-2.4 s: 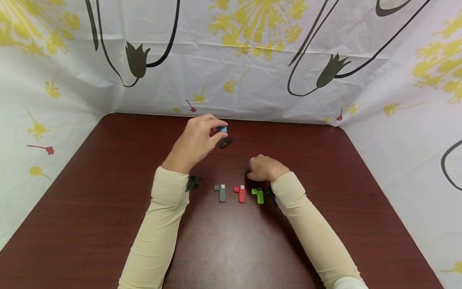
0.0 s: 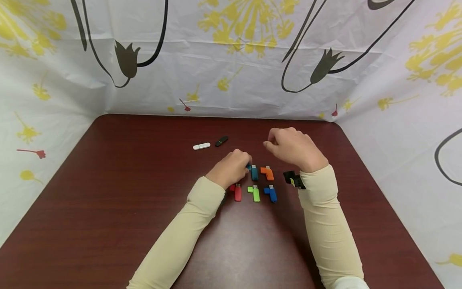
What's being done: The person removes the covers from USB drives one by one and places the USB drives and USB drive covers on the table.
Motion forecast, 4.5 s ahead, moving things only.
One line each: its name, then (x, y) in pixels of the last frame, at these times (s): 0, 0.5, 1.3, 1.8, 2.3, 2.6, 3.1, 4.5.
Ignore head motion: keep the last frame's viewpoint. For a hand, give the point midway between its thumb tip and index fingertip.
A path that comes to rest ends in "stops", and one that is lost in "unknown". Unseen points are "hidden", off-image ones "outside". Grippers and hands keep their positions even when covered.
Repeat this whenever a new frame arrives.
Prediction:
left hand: (254, 169) (254, 167) (255, 169) (255, 157) (242, 138) (232, 132) (228, 127) (224, 127)
right hand: (271, 146) (271, 146) (276, 144) (278, 142) (277, 142) (275, 140) (257, 121) (226, 145)

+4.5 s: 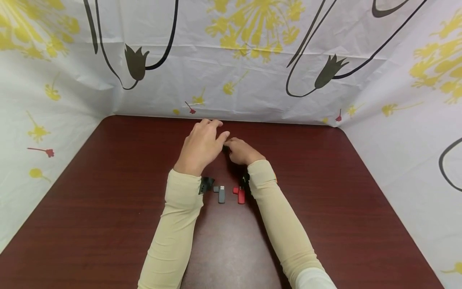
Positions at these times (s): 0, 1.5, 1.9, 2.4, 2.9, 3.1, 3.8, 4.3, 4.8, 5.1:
black USB drive: (227, 144) (238, 134) (237, 133) (240, 133) (242, 134) (243, 134) (248, 147) hidden hidden hidden
black USB cap: hidden (227, 134) (226, 133) (229, 133) (231, 134) (231, 134) (220, 131) stops
left hand: (230, 129) (232, 135) (235, 136) (238, 135) (240, 136) (239, 135) (229, 131) stops
right hand: (231, 147) (242, 136) (240, 135) (243, 135) (245, 136) (247, 136) (252, 150) (244, 174) stops

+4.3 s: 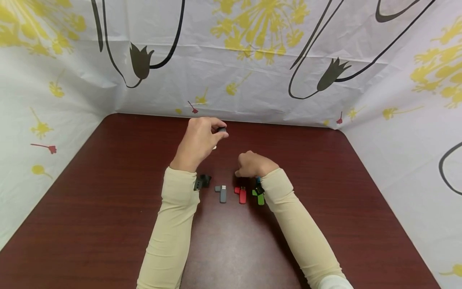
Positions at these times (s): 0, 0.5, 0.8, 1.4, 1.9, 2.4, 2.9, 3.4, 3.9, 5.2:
black USB cap: (222, 130) (223, 131) (224, 130) (229, 139) (238, 158) (241, 169) stops
left hand: (232, 131) (233, 131) (233, 132) (237, 141) (243, 158) (243, 169) (245, 171) (241, 148) (222, 125) (214, 118)
right hand: (245, 174) (245, 176) (245, 177) (254, 158) (271, 142) (275, 141) (275, 142) (275, 141) (270, 137) (211, 141)

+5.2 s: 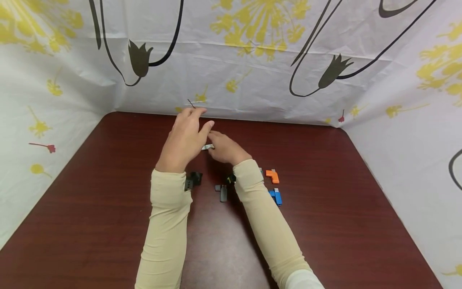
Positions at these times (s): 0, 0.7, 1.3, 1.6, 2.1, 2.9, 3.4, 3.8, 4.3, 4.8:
white USB drive: (210, 147) (210, 153) (214, 161) (222, 150) (238, 134) (245, 132) (247, 130) (247, 130) (248, 131) (255, 132)
white USB cap: (204, 148) (203, 155) (209, 160) (216, 147) (228, 132) (232, 131) (234, 130) (234, 130) (235, 131) (229, 129)
left hand: (214, 116) (215, 116) (215, 117) (216, 117) (228, 128) (239, 133) (241, 131) (240, 132) (240, 132) (232, 129)
right hand: (211, 139) (212, 156) (218, 160) (226, 149) (239, 135) (244, 134) stops

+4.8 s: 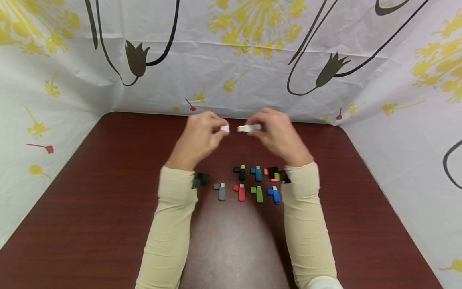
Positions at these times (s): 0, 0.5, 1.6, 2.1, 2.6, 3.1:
white USB drive: (251, 131) (257, 133) hidden hidden (223, 173) (223, 173)
white USB cap: (225, 128) (201, 121) (213, 123) (214, 124) (217, 131) (216, 150)
left hand: (228, 128) (208, 123) (220, 125) (222, 126) (224, 132) (221, 151)

